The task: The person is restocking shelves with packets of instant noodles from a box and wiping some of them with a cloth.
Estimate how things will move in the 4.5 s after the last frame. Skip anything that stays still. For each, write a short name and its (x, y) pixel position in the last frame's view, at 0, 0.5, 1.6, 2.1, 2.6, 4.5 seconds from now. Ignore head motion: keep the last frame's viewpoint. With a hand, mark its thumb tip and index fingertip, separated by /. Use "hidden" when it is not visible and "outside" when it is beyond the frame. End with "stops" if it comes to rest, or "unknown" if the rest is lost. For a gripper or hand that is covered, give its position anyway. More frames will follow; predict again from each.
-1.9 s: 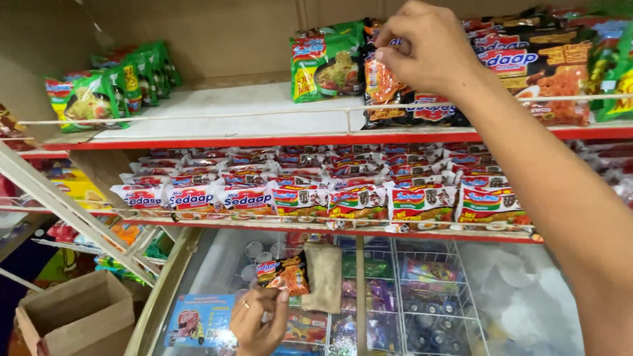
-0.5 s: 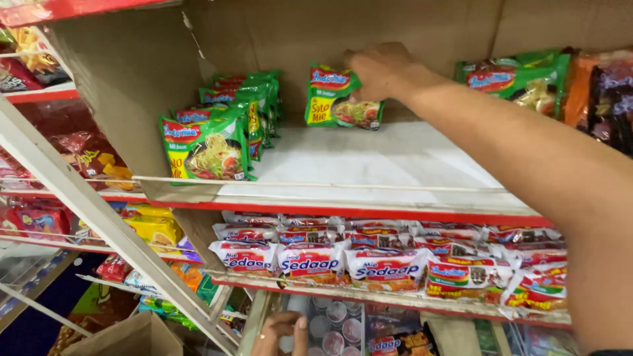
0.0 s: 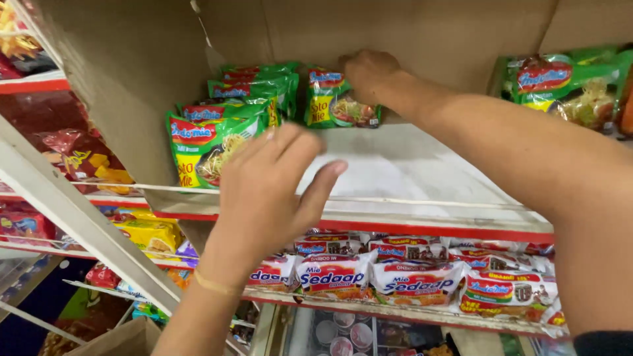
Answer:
green Indomie Soto Mie noodle packet: (343, 99) (370, 90) (370, 90) hidden hidden hidden
green Indomie Soto Mie noodle packet: (566, 92) (566, 92) (493, 93) (366, 99) (375, 98) hidden
green Indomie Soto Mie noodle packet: hidden hidden (570, 93) (546, 92) (550, 86) hidden
left hand: (339, 161)/(316, 159) (409, 151)/(400, 136) (450, 80)/(461, 66) (334, 100)/(339, 77) (337, 85)/(356, 63) outside
right hand: (355, 94)/(351, 73) (471, 95)/(447, 65) (544, 66)/(527, 49) (583, 96)/(577, 65) (585, 96)/(579, 48) (326, 154)/(333, 154)

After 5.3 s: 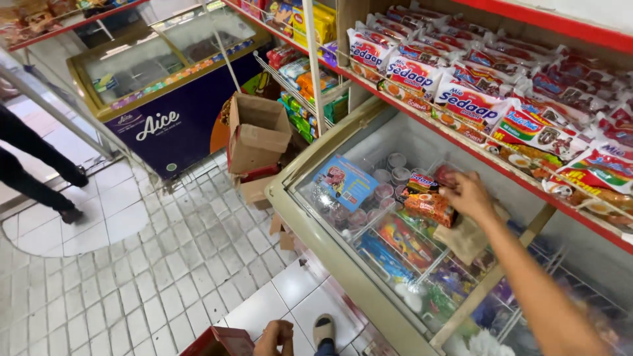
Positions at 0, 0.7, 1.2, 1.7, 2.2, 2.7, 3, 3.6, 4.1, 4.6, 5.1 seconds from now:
black and orange Mie Sedaap noodle packet: (430, 200) (412, 198) (369, 203) (402, 50) outside outside outside outside outside outside outside
left hand: (286, 335)/(288, 337) (312, 335)/(309, 338) (336, 258)/(317, 231) (384, 103)/(394, 84) outside outside outside outside outside outside outside
right hand: (442, 192)/(447, 176) (419, 204)/(440, 185) (390, 216)/(382, 191) (447, 91)/(455, 34) outside outside outside outside outside outside outside

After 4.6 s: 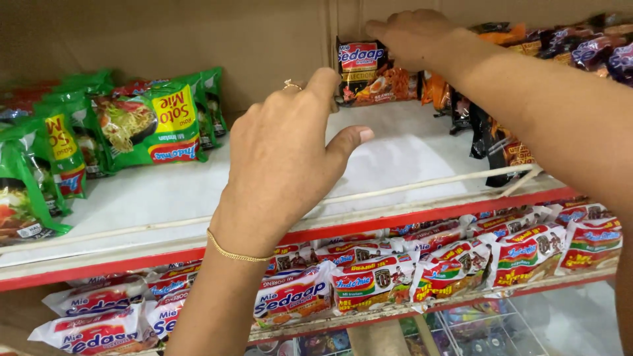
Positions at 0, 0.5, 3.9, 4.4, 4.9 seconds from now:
black and orange Mie Sedaap noodle packet: (378, 72) (412, 89) hidden hidden hidden
beige wiping cloth: (378, 339) (378, 339) (389, 345) outside outside
left hand: (359, 131)/(321, 101) (370, 106)/(329, 92) outside outside outside
right hand: (399, 49)/(380, 33) (396, 23)/(391, 7) (392, 346)/(403, 335) outside outside

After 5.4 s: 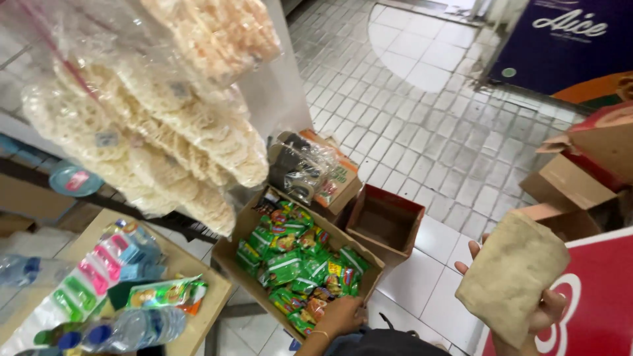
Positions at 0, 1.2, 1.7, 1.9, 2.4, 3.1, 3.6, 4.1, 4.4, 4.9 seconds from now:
beige wiping cloth: (512, 277) hidden (412, 286) (382, 281) (357, 267) (377, 240) (465, 209) (625, 313) outside outside
black and orange Mie Sedaap noodle packet: (267, 203) (267, 203) (267, 203) (267, 203) (247, 203) (317, 198) (468, 146) outside outside outside
left hand: (362, 320)/(359, 308) (317, 280)/(316, 286) (312, 240)/(312, 244) (309, 235)/(308, 237) (290, 237)/(288, 236) (370, 274)/(364, 270) (406, 219)/(403, 206) (565, 280)/(568, 283) (632, 302)/(626, 310) outside

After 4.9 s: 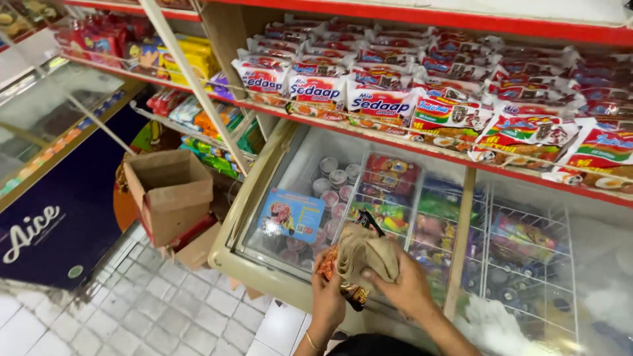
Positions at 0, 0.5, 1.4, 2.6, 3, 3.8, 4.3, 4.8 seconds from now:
beige wiping cloth: (367, 256) (423, 247) (454, 275) (437, 263) (471, 257) (512, 258) (537, 274) outside
black and orange Mie Sedaap noodle packet: (348, 272) (375, 172) (426, 177) (382, 225) (433, 232) (554, 206) (508, 177) (524, 121)
left hand: (343, 268)/(338, 252) (365, 244)/(367, 228) (365, 224)/(383, 227) (381, 244)/(383, 230) (398, 233)/(403, 238) (415, 206)/(428, 213) (394, 170)/(410, 174) (523, 130)/(528, 77)
right hand: (366, 280)/(377, 248) (419, 256)/(427, 237) (446, 286)/(461, 272) (429, 275)/(441, 259) (466, 265)/(479, 252) (502, 263)/(510, 251) (534, 270)/(533, 230) outside

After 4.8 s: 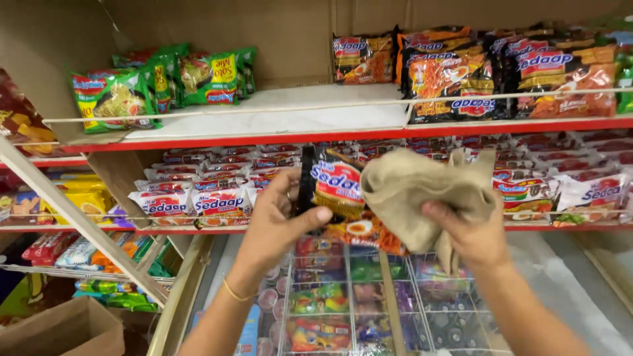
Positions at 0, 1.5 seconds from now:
beige wiping cloth: (427, 198) (388, 13)
black and orange Mie Sedaap noodle packet: (346, 198) (353, 60)
left hand: (327, 216)/(319, 176) (340, 63)/(343, 49)
right hand: (428, 211)/(434, 185) (403, 26)/(404, 8)

